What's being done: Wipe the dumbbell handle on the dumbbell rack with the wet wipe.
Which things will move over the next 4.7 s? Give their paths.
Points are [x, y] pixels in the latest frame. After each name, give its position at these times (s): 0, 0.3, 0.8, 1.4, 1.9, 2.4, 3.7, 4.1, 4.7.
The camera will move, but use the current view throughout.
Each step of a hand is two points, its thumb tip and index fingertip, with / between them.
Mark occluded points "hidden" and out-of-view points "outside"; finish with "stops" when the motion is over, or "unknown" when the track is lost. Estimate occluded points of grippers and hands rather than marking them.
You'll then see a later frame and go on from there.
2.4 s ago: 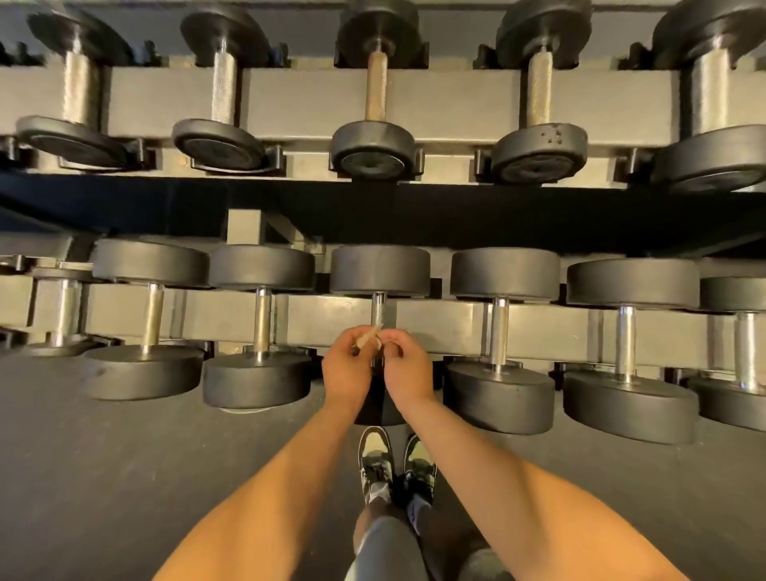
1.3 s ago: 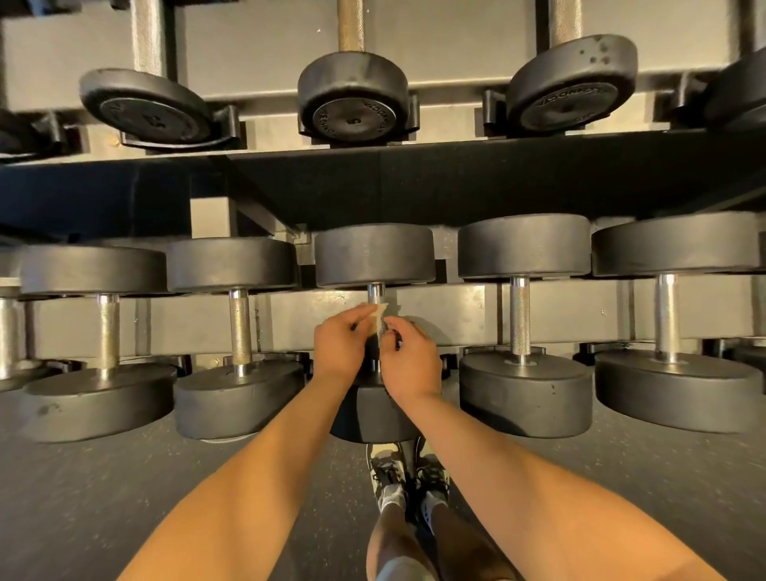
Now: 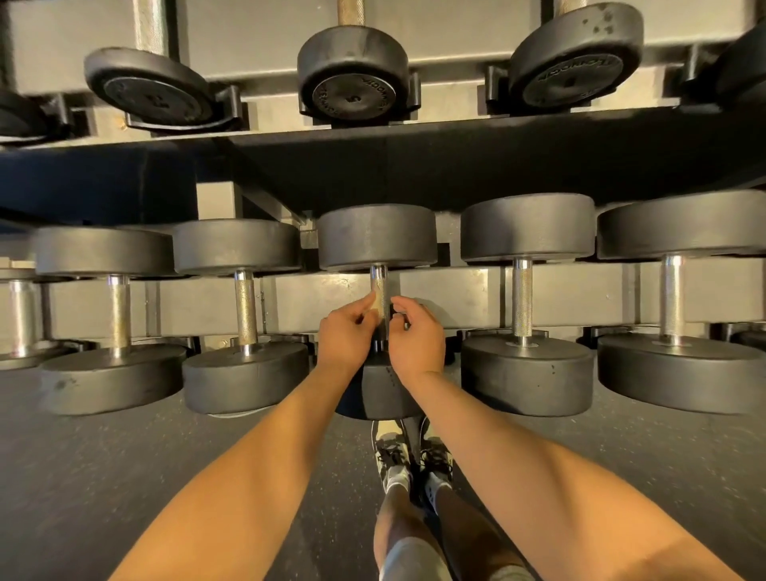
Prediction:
small crumpled wet wipe: [377, 301] [378, 337] [384, 310] [377, 312] [382, 343] [379, 293] [381, 309] [387, 334] [372, 281]
left hand: [371, 309]/[377, 294] [374, 336]/[375, 327] [362, 325]/[365, 304] [357, 318]/[362, 303] [356, 320]/[358, 306] [362, 313]/[367, 299] [361, 315]/[366, 300] [357, 332]/[363, 319] [362, 285]/[367, 273]
right hand: [399, 314]/[392, 298] [400, 335]/[388, 321] [399, 306]/[387, 292] [382, 309]/[375, 298] [388, 340]/[382, 331] [389, 291]/[382, 277] [389, 307]/[381, 304] [394, 340]/[383, 338] [396, 311]/[389, 300]

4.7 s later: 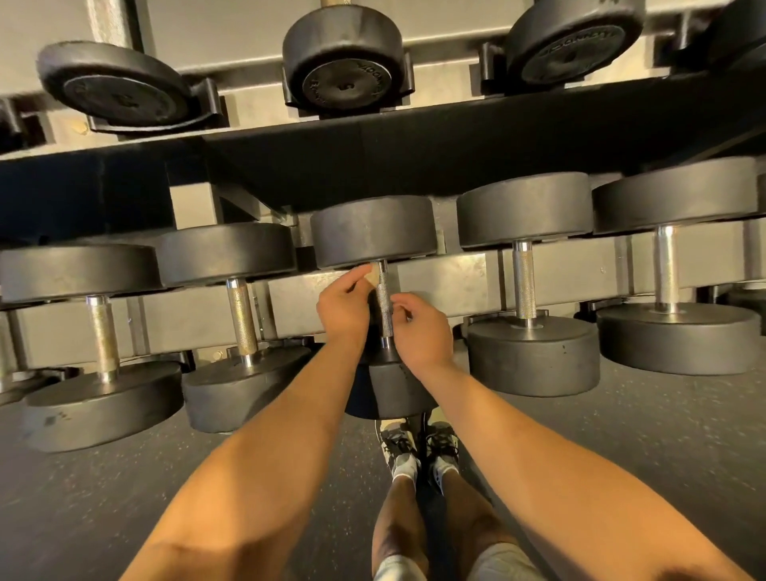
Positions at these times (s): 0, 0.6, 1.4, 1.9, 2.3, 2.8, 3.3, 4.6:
small crumpled wet wipe: [372, 277] [382, 273] [397, 337] [460, 277] [604, 94] outside outside outside
left hand: [362, 282]/[367, 268] [372, 277]/[376, 266] [389, 342]/[397, 333] [463, 278]/[461, 272] [573, 105]/[592, 102] outside outside outside
right hand: [401, 305]/[391, 294] [399, 309]/[394, 299] [417, 333]/[406, 321] [484, 286]/[470, 267] [621, 96]/[603, 75] outside outside outside

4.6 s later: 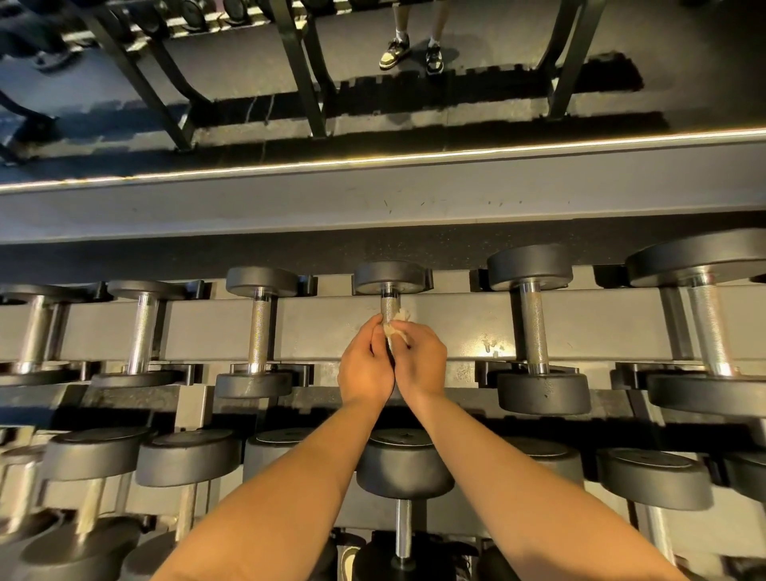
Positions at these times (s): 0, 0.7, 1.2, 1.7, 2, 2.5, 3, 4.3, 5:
small crumpled wet wipe: [396, 326] [388, 306] [387, 322] [382, 352] [379, 334] [386, 317] [390, 322] [388, 351] [398, 302]
left hand: [374, 327]/[382, 315] [371, 326]/[381, 314] [369, 358]/[373, 340] [373, 354]/[383, 348] [363, 331]/[370, 326] [382, 326]/[386, 315] [382, 330]/[389, 316] [384, 359]/[390, 349] [376, 343]/[381, 325]
right hand: [400, 334]/[392, 323] [390, 311]/[384, 297] [392, 331]/[388, 313] [392, 358]/[379, 347] [394, 343]/[388, 325] [395, 332]/[393, 318] [400, 333]/[399, 317] [402, 338]/[394, 329] [396, 304]/[393, 292]

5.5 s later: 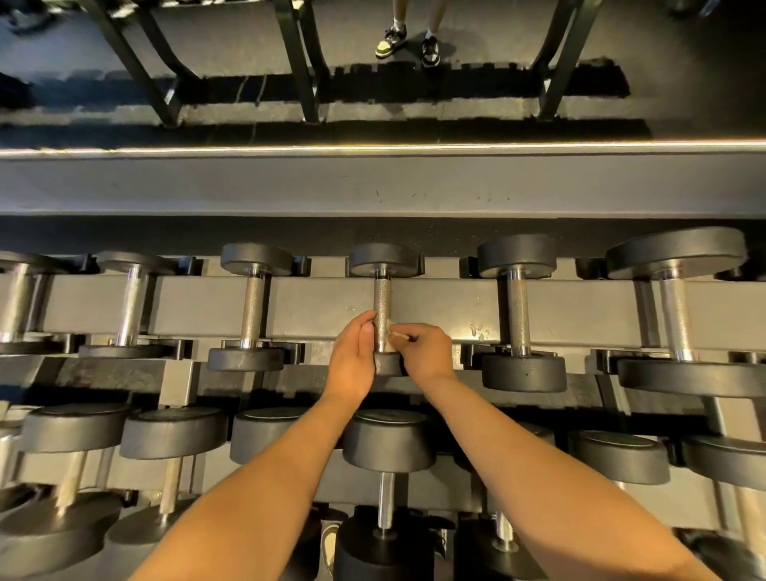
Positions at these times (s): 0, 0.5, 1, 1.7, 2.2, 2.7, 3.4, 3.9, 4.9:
small crumpled wet wipe: [399, 337] [383, 353] [370, 360] [400, 370] [420, 377] [412, 353] [417, 398] [390, 498] [381, 487]
left hand: [366, 326]/[377, 316] [349, 375]/[346, 346] [348, 364]/[357, 348] [412, 380]/[418, 346] [384, 382]/[392, 348] [381, 370]/[394, 344] [397, 402]/[404, 382] [377, 499]/[380, 482] [369, 485]/[379, 478]
right hand: [394, 335]/[390, 325] [385, 367]/[383, 347] [395, 360]/[384, 346] [425, 361]/[418, 345] [424, 377]/[419, 361] [418, 353]/[408, 343] [427, 397]/[420, 389] [410, 504]/[407, 491] [393, 514]/[391, 499]

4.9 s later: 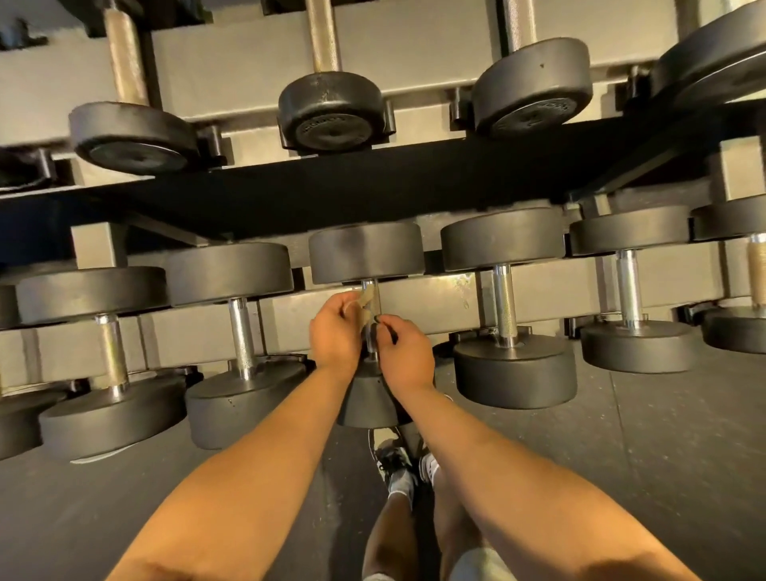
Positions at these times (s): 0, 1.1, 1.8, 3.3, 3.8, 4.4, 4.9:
small crumpled wet wipe: [365, 303] [376, 298] [376, 313] [373, 309] [369, 305] [366, 296] [371, 328]
left hand: [350, 304]/[361, 295] [369, 293]/[376, 294] [373, 314]/[378, 313] [354, 318]/[365, 310] [353, 314]/[357, 301] [353, 315]/[358, 303] [352, 338]/[364, 333]
right hand: [382, 326]/[379, 315] [386, 325]/[385, 312] [388, 323]/[384, 316] [382, 322]/[374, 310] [378, 319]/[373, 306] [374, 301]/[367, 287] [379, 344]/[369, 336]

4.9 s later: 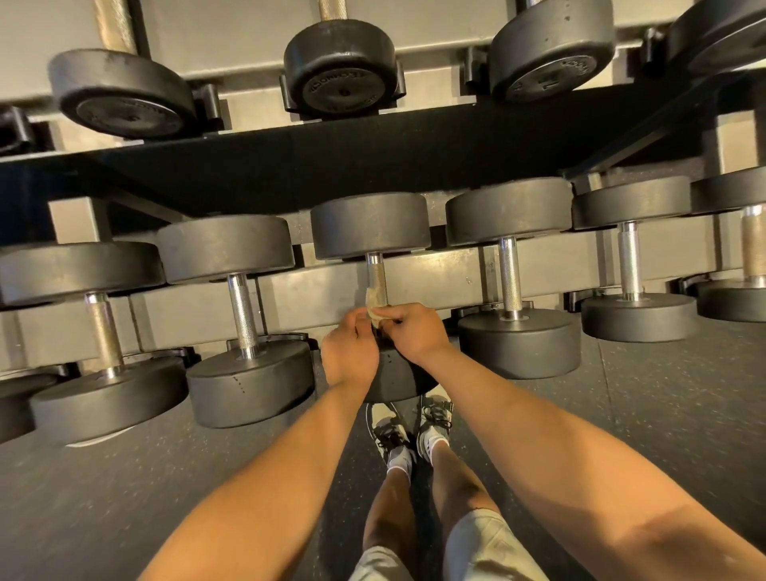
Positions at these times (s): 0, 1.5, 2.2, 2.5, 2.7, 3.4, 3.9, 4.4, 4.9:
small crumpled wet wipe: [375, 304] [370, 280] [379, 299] [384, 325] [386, 331] [381, 269] [383, 266] [386, 289] [385, 275]
left hand: [357, 314]/[367, 310] [359, 282]/[369, 278] [375, 294]/[379, 287] [379, 318]/[386, 318] [379, 323]/[387, 324] [361, 302]/[365, 290] [360, 302]/[366, 290] [353, 311]/[366, 298] [356, 318]/[368, 299]
right hand: [384, 320]/[373, 312] [394, 307]/[389, 294] [397, 307]/[392, 291] [402, 317]/[393, 302] [404, 327]/[398, 312] [379, 275]/[377, 258] [385, 269]/[378, 258] [388, 295]/[381, 293] [388, 294]/[383, 274]

